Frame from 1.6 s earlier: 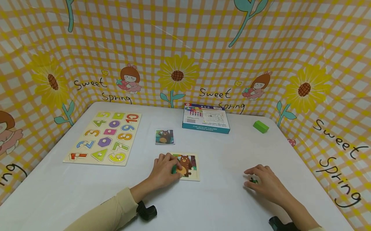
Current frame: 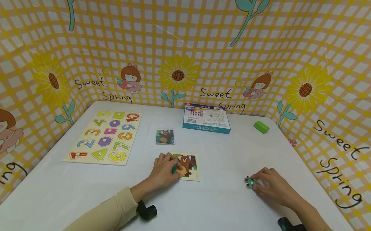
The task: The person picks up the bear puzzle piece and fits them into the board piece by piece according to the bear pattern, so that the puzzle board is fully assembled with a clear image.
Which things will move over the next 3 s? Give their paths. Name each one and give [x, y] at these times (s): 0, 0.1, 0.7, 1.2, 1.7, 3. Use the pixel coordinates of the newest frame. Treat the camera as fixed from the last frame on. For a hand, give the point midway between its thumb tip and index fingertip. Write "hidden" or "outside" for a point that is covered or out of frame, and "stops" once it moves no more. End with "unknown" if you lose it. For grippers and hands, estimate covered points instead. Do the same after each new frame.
small green and brown bear puzzle piece: [249, 182] [245, 181] [215, 175] [199, 173] [195, 172] [193, 172]
left hand: [191, 171] [191, 171] [191, 171] [191, 171] [191, 171] [200, 173]
right hand: [259, 182] [255, 181] [226, 176] [211, 174] [206, 173] [205, 173]

